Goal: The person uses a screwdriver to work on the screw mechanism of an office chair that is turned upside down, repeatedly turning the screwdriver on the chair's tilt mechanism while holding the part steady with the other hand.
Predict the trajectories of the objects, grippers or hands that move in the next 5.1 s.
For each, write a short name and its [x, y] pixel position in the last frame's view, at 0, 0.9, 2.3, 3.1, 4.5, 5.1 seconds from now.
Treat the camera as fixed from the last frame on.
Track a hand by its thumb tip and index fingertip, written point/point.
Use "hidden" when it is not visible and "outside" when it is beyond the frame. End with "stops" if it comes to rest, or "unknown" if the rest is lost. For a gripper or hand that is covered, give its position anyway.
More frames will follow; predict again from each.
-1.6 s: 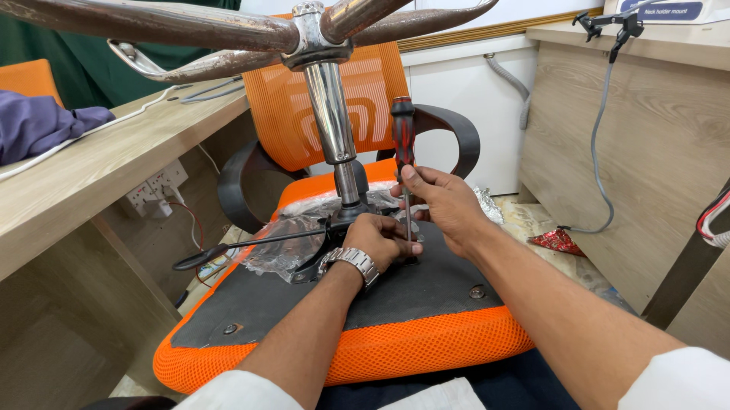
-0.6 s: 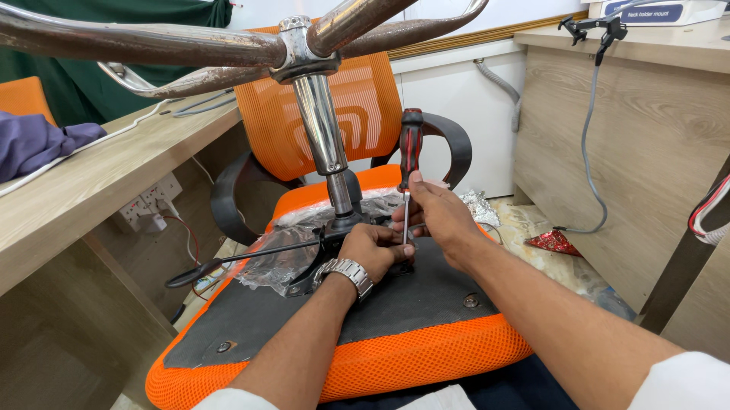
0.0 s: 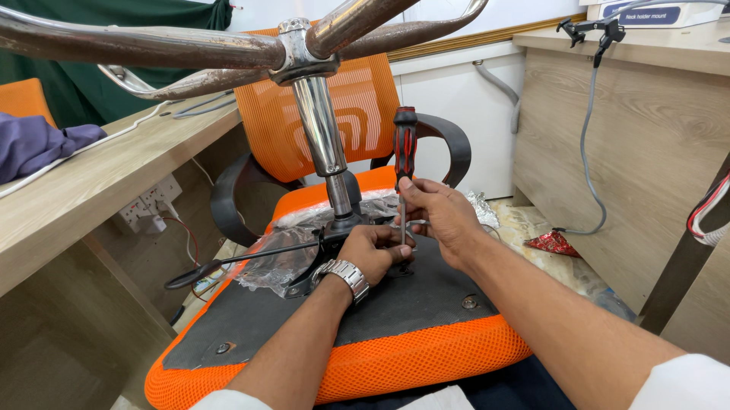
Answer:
right hand: [402, 178]/[398, 196] [398, 178]/[392, 194] [407, 177]/[403, 184] [412, 175]/[399, 189] [404, 179]/[392, 185] [394, 196]/[395, 185]

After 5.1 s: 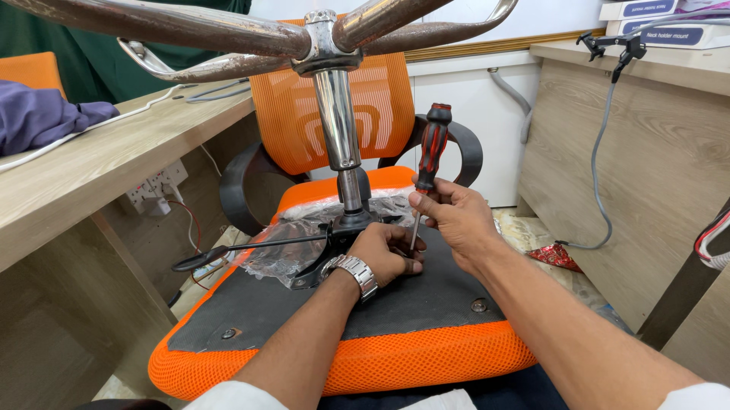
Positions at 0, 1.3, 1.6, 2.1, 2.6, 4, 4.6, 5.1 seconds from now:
left hand: [423, 267]/[422, 250] [420, 263]/[411, 247] [419, 255]/[412, 248] [420, 245]/[425, 232] [421, 254]/[416, 238] [432, 271]/[415, 262] [426, 272]/[418, 255] [422, 268]/[418, 254]
right hand: [412, 197]/[412, 187] [411, 200]/[413, 184] [416, 191]/[413, 178] [411, 198]/[408, 185] [406, 204]/[410, 192] [416, 208]/[411, 185] [407, 211]/[414, 199] [407, 214]/[414, 197]

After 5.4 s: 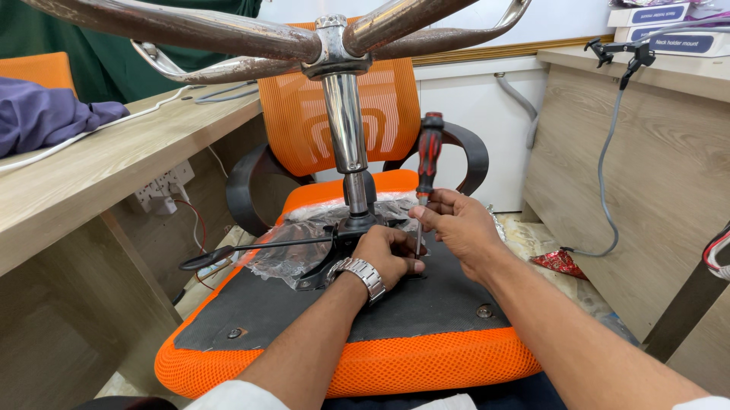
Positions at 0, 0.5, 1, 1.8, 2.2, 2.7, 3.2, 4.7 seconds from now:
red and black screwdriver: [427, 178] [428, 177] [433, 177] [426, 176] [433, 175] [454, 178] [440, 177] [430, 179]
left hand: [424, 269]/[423, 254] [425, 259]/[425, 247] [426, 251]/[418, 244] [429, 240]/[433, 239] [428, 241]/[429, 240] [431, 243]/[433, 244] [429, 252]/[426, 244] [428, 257]/[423, 247]
right hand: [413, 213]/[415, 206] [412, 212]/[416, 204] [415, 209]/[419, 195] [445, 172]/[421, 185] [449, 169]/[426, 185] [451, 163]/[438, 183] [444, 169]/[429, 189] [433, 180]/[426, 193]

